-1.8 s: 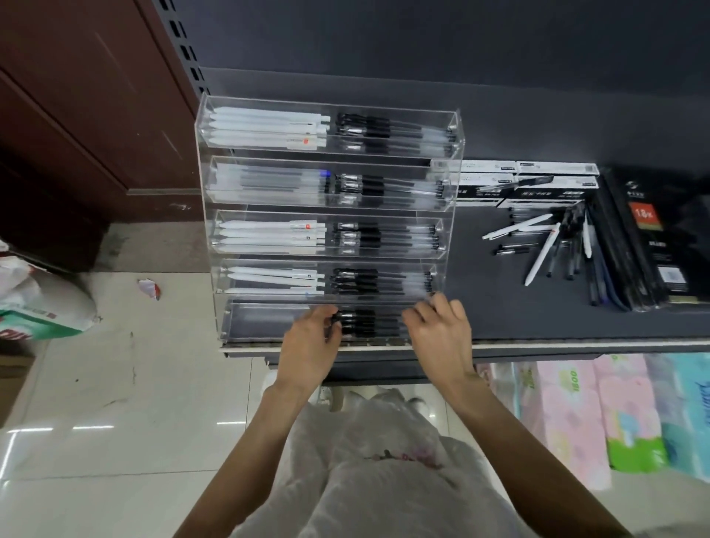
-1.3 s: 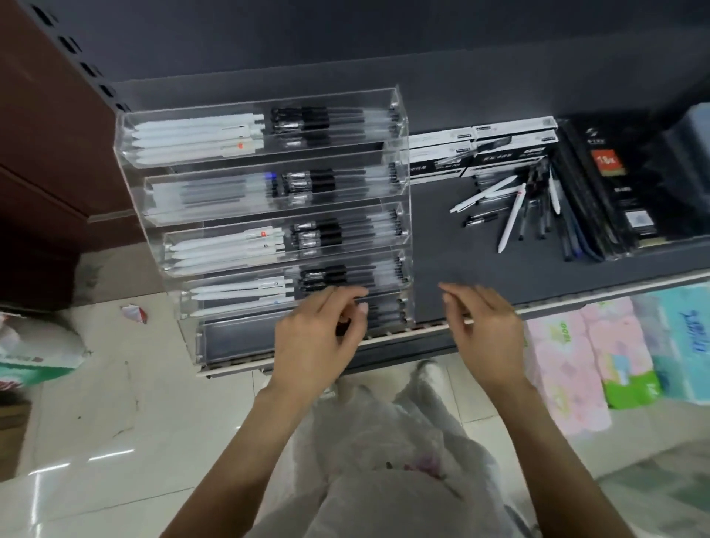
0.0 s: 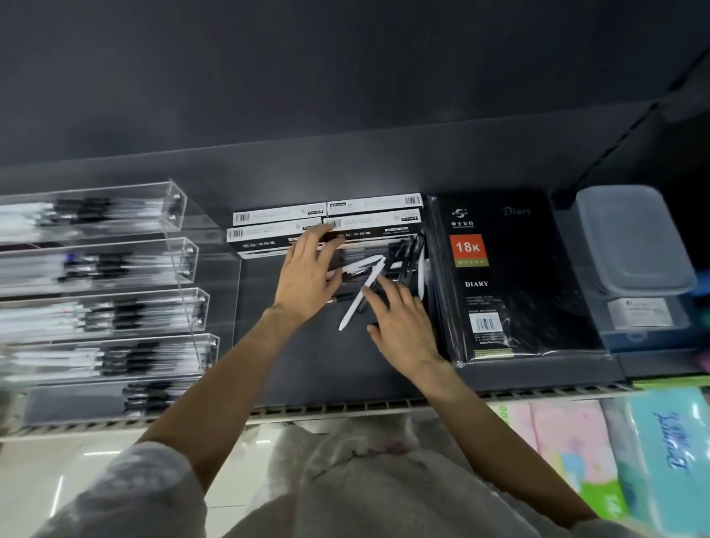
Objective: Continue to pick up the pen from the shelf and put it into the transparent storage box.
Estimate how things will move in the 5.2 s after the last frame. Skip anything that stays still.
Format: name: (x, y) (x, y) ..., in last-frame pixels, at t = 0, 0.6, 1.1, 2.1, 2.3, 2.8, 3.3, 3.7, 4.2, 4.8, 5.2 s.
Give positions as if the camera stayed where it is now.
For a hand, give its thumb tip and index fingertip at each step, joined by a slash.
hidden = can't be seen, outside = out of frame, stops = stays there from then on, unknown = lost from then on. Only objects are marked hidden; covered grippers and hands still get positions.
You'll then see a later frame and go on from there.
bunch of black and white pens: (359, 277) (364, 278) (372, 282) (341, 303) (341, 304) (321, 313) (335, 301) (328, 310) (329, 334) (309, 305) (296, 310)
left hand: (337, 267)/(337, 239) (362, 301)/(353, 261) (339, 290)/(352, 264) (355, 310)/(371, 315) (356, 313)/(374, 318) (332, 296)/(353, 290) (347, 292)/(361, 286) (343, 301)/(356, 306) (345, 331)/(356, 347) (312, 295)/(319, 292) (294, 296)/(307, 295)
right hand: (371, 325)/(367, 286) (376, 325)/(372, 285) (384, 326)/(383, 301) (374, 223)/(383, 200) (352, 229)/(335, 241) (358, 247)/(349, 265) (327, 260)/(329, 265) (324, 276)/(321, 261) (329, 292)/(320, 274) (329, 316)/(340, 323) (323, 335)/(330, 336)

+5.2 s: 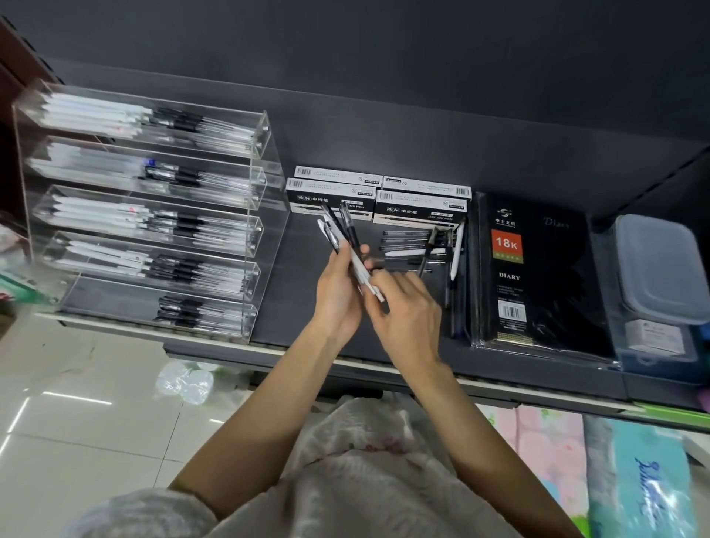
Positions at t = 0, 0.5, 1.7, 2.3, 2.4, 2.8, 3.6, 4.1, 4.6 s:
bunch of black and white pens: (348, 253) (289, 252) (0, 334) (19, 322) (30, 321) (25, 338) (22, 321) (21, 328) (17, 324)
clear pen with black cap: hidden hidden (89, 308) (73, 304) (70, 304) (58, 301) (58, 301) hidden hidden
left hand: (348, 241)/(359, 245) (297, 246)/(307, 235) (15, 314)/(5, 314) (29, 303)/(34, 288) (36, 302)/(46, 285) (34, 318)/(28, 304) (32, 300)/(23, 308) (22, 305)/(28, 301) (18, 302)/(21, 294)
right hand: (368, 281)/(374, 283) (315, 285)/(330, 277) (124, 314)/(111, 302) (41, 327)/(52, 324) (51, 331)/(54, 327) (141, 304)/(136, 306) (41, 358)/(59, 338) (132, 306)/(130, 307) (86, 304)/(98, 297)

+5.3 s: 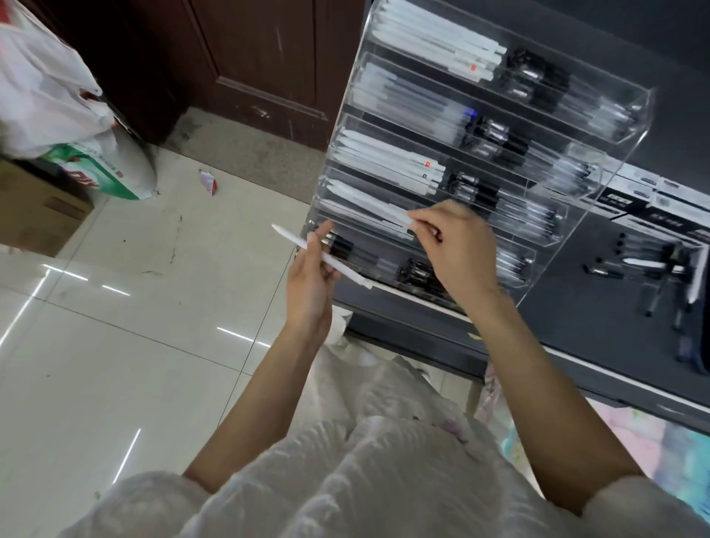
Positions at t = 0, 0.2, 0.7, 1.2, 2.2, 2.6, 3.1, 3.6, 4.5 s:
white pen: (322, 256) (335, 250) (368, 232) (366, 203) hidden hidden hidden hidden hidden
small bunch of pens: hidden hidden hidden hidden (604, 273) (604, 273) (606, 271) (600, 269) (493, 278)
white pen: (650, 265) (650, 265) (650, 265) (650, 265) (650, 265) (650, 265) (661, 271) (708, 258) (679, 242)
left hand: (314, 235)/(336, 224) (332, 233)/(346, 226) (354, 220)/(358, 220) (360, 225)/(365, 211) (643, 285)/(660, 267) (632, 279)/(656, 253) (633, 270)/(629, 260) (685, 278)/(688, 296) (570, 277)/(578, 282)
right hand: (413, 221)/(410, 213) (398, 218)/(390, 213) (392, 245)/(392, 231) (417, 222)/(406, 223) (636, 332)/(643, 312) (652, 326)/(666, 296) (640, 324)/(653, 294) (707, 290)/outside outside

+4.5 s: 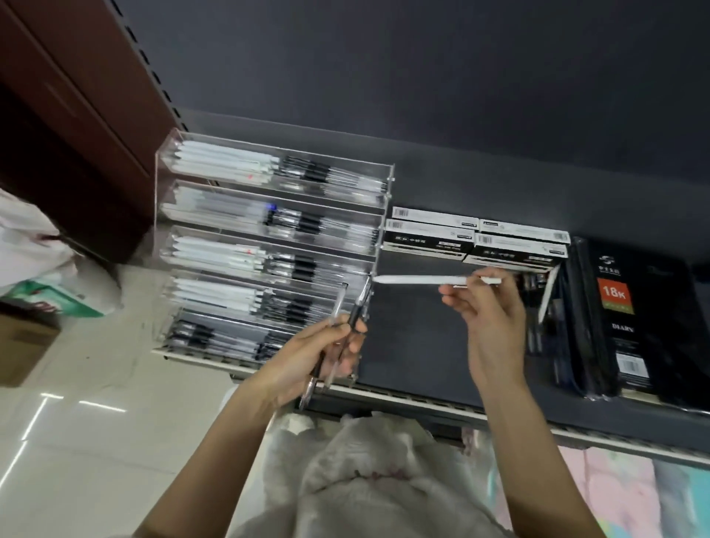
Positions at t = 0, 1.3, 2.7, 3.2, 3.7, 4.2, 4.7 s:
small bunch of pens: (335, 338) (158, 342) (200, 329) (197, 342) (184, 330) (163, 344) (160, 339)
white pen: (436, 281) (172, 294) hidden hidden hidden hidden hidden
white pen: hidden hidden hidden (197, 345) (179, 313) (231, 282) (216, 288)
left hand: (358, 329)/(368, 333) (126, 309)/(139, 297) (175, 308)/(197, 299) (176, 309)/(188, 287) (157, 301)/(175, 280) (142, 325)/(161, 331) (139, 322)/(157, 324)
right hand: (467, 277)/(473, 275) (210, 308)/(196, 299) (152, 300)/(185, 314) (164, 275)/(207, 283) (188, 346)/(192, 340) (244, 298)/(246, 291) (248, 309)/(234, 295)

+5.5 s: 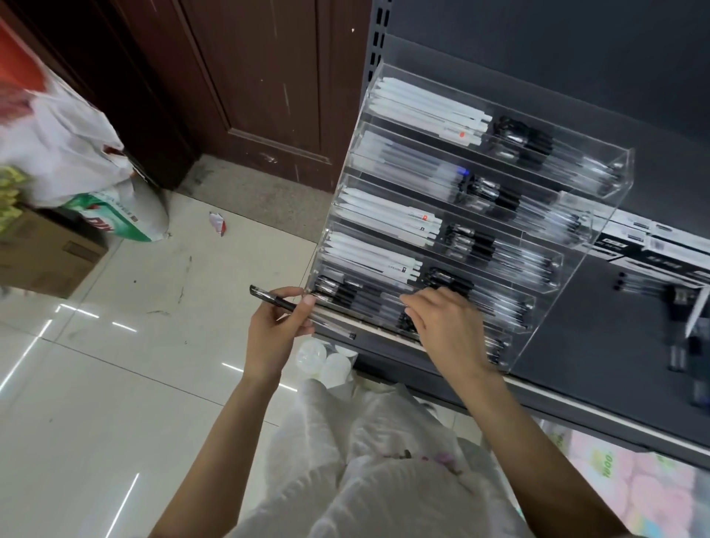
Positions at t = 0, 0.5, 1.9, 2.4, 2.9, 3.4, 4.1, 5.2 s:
small bunch of pens: (302, 313) (324, 309) (359, 299) hidden hidden hidden hidden hidden
bunch of black and clear pens: (674, 308) (674, 308) (674, 308) (674, 308) (674, 308) (684, 305) (660, 313) (639, 311)
white pen with red mark: (696, 311) (696, 311) (696, 311) (696, 311) (696, 311) (696, 311) (682, 309) (654, 317)
left hand: (310, 296)/(307, 292) (315, 293)/(316, 293) (310, 286)/(307, 273) (489, 326)/(492, 322) (642, 351)/(644, 333) (684, 321)/(659, 281) (673, 332)/(654, 292) (639, 331)/(622, 302)
right hand: (414, 318)/(405, 303) (407, 322)/(391, 310) (382, 320)/(369, 309) (530, 363)/(520, 351) (699, 420)/(703, 393) (667, 378)/(702, 345) (663, 387)/(668, 364) (663, 361)/(673, 330)

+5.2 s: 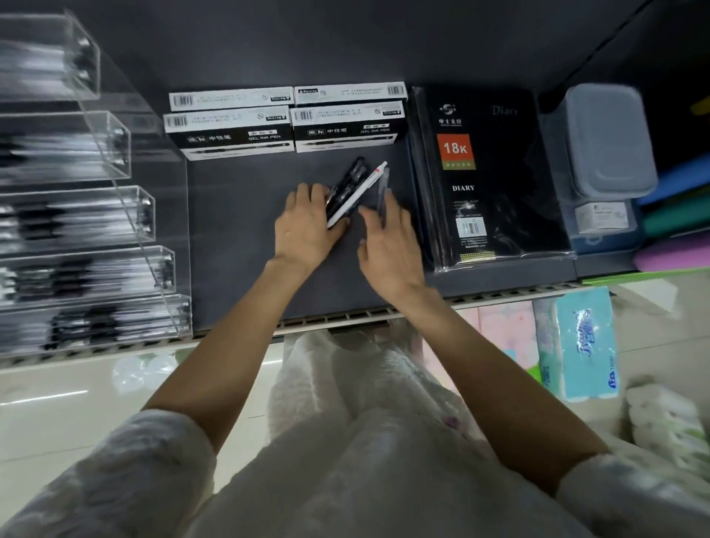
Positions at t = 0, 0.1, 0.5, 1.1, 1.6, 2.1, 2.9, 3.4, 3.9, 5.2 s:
bunch of black and clear pens: (344, 194) (344, 192) (347, 193) (328, 198) (317, 221) (350, 182) (361, 213) (363, 212) (363, 216) (349, 198)
white pen with red mark: (357, 194) (358, 194) (360, 190) (377, 174) (406, 159) (388, 161) (389, 208) (383, 212) (387, 205) (364, 164)
left hand: (345, 217)/(323, 192) (345, 217)/(321, 193) (357, 223)/(329, 187) (331, 256)/(319, 234) (330, 224)/(329, 222) (372, 171)/(383, 163) (385, 206)/(398, 196) (392, 198)/(403, 204) (388, 201)/(400, 198) (369, 169)/(379, 151)
right hand: (365, 240)/(366, 202) (379, 227)/(388, 176) (361, 234)/(359, 209) (348, 193)/(362, 179) (391, 172)/(395, 165) (384, 184)/(393, 157) (383, 135)/(378, 111) (374, 145)/(368, 129) (372, 167)/(360, 129) (398, 211)/(404, 211)

